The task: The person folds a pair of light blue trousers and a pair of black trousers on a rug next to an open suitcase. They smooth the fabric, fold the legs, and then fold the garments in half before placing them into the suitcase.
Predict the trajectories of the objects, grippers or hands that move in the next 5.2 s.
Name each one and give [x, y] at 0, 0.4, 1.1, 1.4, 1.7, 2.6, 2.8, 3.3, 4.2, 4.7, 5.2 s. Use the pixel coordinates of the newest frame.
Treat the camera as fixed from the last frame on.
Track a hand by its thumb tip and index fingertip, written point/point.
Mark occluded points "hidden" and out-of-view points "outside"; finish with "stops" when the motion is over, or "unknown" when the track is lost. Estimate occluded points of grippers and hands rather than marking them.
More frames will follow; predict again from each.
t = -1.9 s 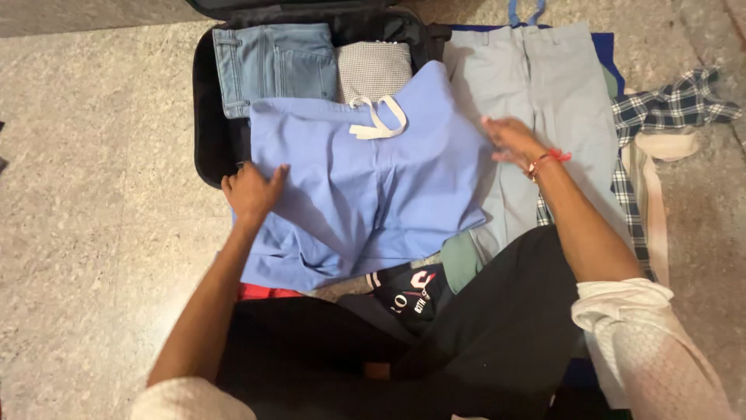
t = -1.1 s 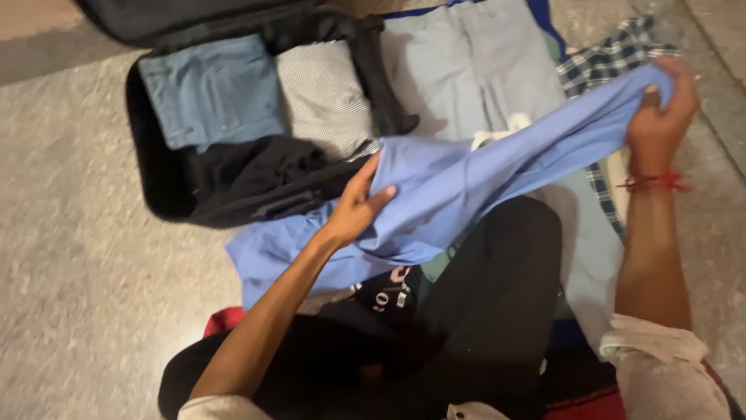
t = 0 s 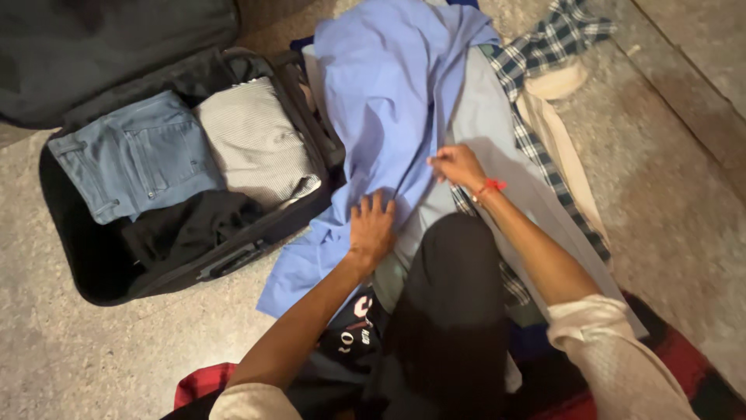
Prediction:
light blue drawstring trousers: [390, 134] [423, 129] [442, 135] [449, 127] [441, 122] [450, 136] [450, 138] [446, 142] [446, 175] [461, 185] [453, 187]
left hand: [389, 232]/[389, 201] [402, 239]/[396, 225] [530, 275]/[540, 225] [592, 358]/[561, 284] [563, 294]/[520, 265] [576, 309]/[567, 305] [562, 306]/[559, 313] [561, 349]/[549, 347] [403, 355]/[403, 336] [433, 365]/[418, 299] [399, 256]/[402, 235]
right hand: [428, 156]/[434, 163] [522, 148]/[516, 149] [640, 196]/[628, 181] [593, 267]/[587, 260] [576, 309]/[585, 313] [622, 295]/[609, 292] [611, 292]/[604, 301] [664, 309]/[673, 319] [446, 295]/[448, 270] [481, 278]/[462, 242] [498, 260]/[469, 210]

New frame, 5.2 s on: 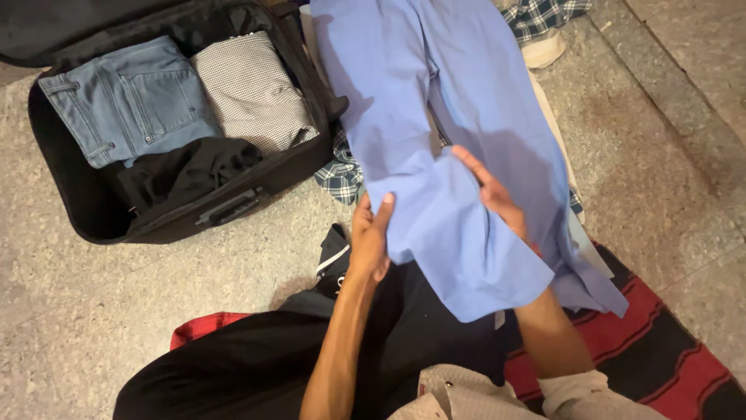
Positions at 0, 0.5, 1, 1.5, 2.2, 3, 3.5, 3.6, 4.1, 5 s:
light blue drawstring trousers: [443, 134] [449, 134] [455, 83] [430, 93] [446, 123] [449, 124] [451, 106] [451, 106] [435, 119] [431, 115]
left hand: [393, 197]/[395, 181] [407, 244]/[409, 253] [361, 32]/[374, 29] [388, 138]/[392, 137] [387, 264]/[396, 261] [366, 262]/[364, 263] [400, 140]/[398, 124] [402, 145]/[392, 119] [404, 170]/[381, 141] [407, 167]/[383, 134]
right hand: [486, 186]/[459, 150] [501, 204]/[510, 178] [546, 24]/outside [471, 113]/[476, 111] [497, 230]/[485, 226] [488, 268]/[480, 260] [501, 150]/[497, 168] [492, 102]/[489, 114] [473, 23]/[495, 7] [436, 54]/[445, 48]

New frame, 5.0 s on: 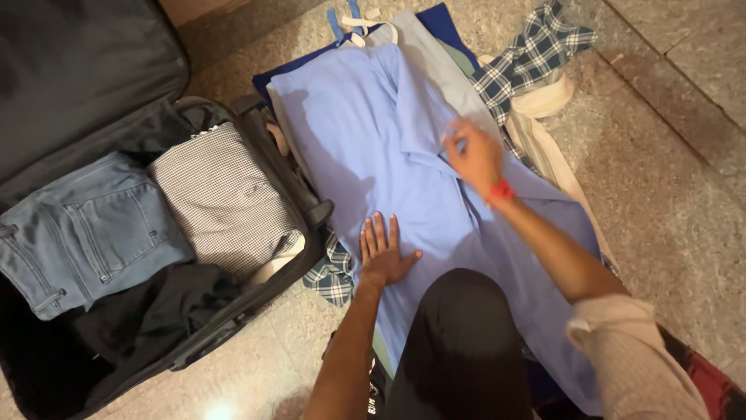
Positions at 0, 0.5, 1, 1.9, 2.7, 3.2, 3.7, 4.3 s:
light blue drawstring trousers: [443, 204] [446, 185] [445, 178] [448, 181] [452, 173] [459, 167] [454, 181] [465, 189]
left hand: [421, 253]/[389, 215] [422, 250]/[390, 213] [420, 248]/[388, 212] [414, 255]/[388, 222] [421, 263]/[396, 230] [415, 252]/[400, 225] [418, 262]/[392, 226] [376, 305]/[374, 283]
right hand: [442, 139]/[451, 131] [484, 42]/[491, 45] [451, 128]/[465, 100] [458, 198]/[468, 177] [316, 99]/[324, 100] [313, 107]/[319, 107] [322, 137]/[315, 128] [444, 140]/[438, 117]

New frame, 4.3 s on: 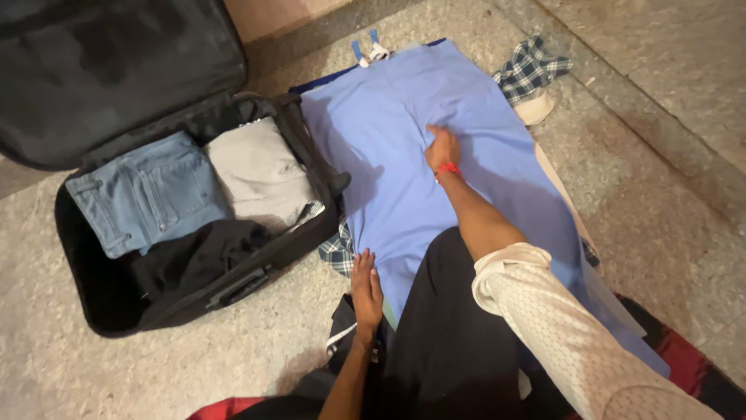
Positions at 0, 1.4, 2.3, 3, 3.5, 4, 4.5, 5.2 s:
light blue drawstring trousers: [449, 175] [444, 174] [452, 176] [455, 186] [456, 176] [452, 181] [431, 188] [431, 188]
left hand: [372, 271]/[372, 254] [372, 273]/[366, 255] [372, 277]/[365, 260] [373, 275]/[367, 258] [375, 279]/[364, 258] [397, 286]/[392, 266] [404, 288]/[405, 284] [246, 224]/[218, 207]
right hand: [434, 143]/[427, 125] [443, 249]/[450, 227] [497, 262]/[496, 251] [524, 299]/[541, 275] [486, 277]/[483, 275] [520, 257]/[522, 257] [461, 313]/[462, 309] [539, 222]/[532, 236]

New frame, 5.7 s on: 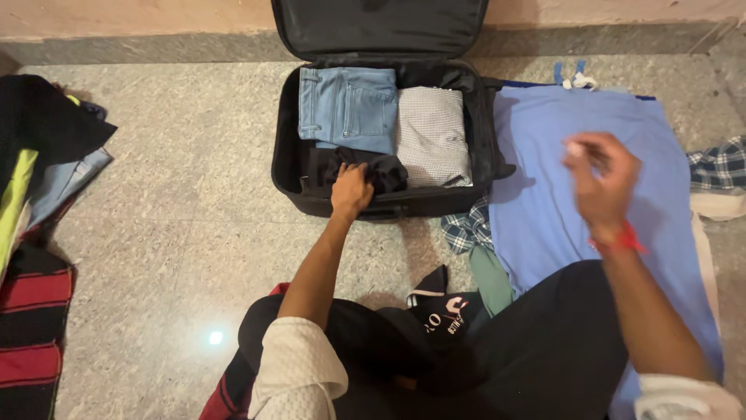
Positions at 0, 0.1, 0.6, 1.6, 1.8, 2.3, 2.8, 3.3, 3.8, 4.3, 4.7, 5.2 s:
black trousers: [367, 171] [369, 168] [362, 160] [397, 178] [410, 173] [394, 172] [386, 176] [403, 224] [412, 238] [409, 239] [409, 240] [419, 238]
left hand: [369, 179]/[365, 164] [362, 171]/[356, 158] [338, 157]/[339, 155] [355, 168]/[386, 168] [353, 151]/[389, 157] [372, 176]/[333, 156] [377, 204]/[399, 223] [417, 268]/[414, 247] [425, 306]/[427, 280] [408, 297]/[413, 280] [408, 297]/[408, 281] [418, 292]/[421, 276]
right hand: [573, 145]/[569, 145] [511, 126]/[509, 121] [415, 173]/[427, 144] [428, 175]/[426, 155] [438, 176]/[436, 163] [437, 169]/[436, 147] [393, 253]/[391, 227] [430, 224]/[428, 200] [427, 194]/[425, 184] [406, 175]/[408, 173] [410, 179]/[416, 168] [461, 171]/[474, 176]

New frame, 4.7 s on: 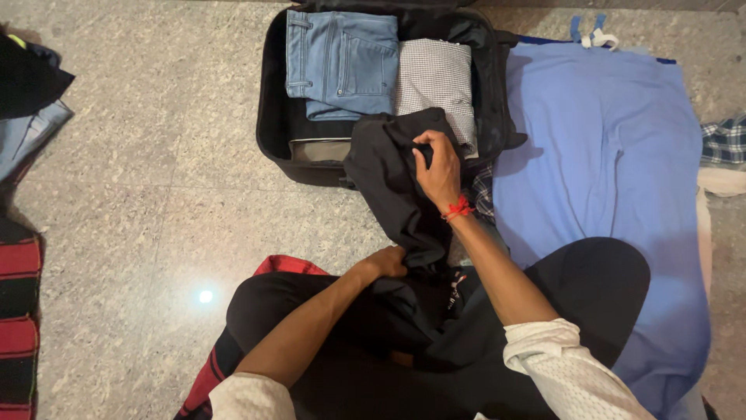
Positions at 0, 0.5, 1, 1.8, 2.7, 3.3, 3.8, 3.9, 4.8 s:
black trousers: [406, 212] [418, 211] [430, 226] [435, 218] [412, 214] [363, 138] [349, 153] [353, 152] [385, 154]
left hand: [404, 271]/[403, 254] [415, 267]/[418, 250] [441, 256]/[443, 236] [447, 242]/[457, 236] [363, 129]/[355, 133] [227, 133]/[221, 124] [224, 153]/[206, 168] [236, 154]/[198, 167] [287, 152]/[239, 141]
right hand: [415, 148]/[423, 136] [471, 141]/[484, 146] [447, 188]/[446, 181] [493, 281]/[483, 287] [461, 284]/[464, 277] [502, 172]/[506, 158] [489, 148]/[536, 115] [478, 150]/[517, 119] [564, 131]/[559, 136]

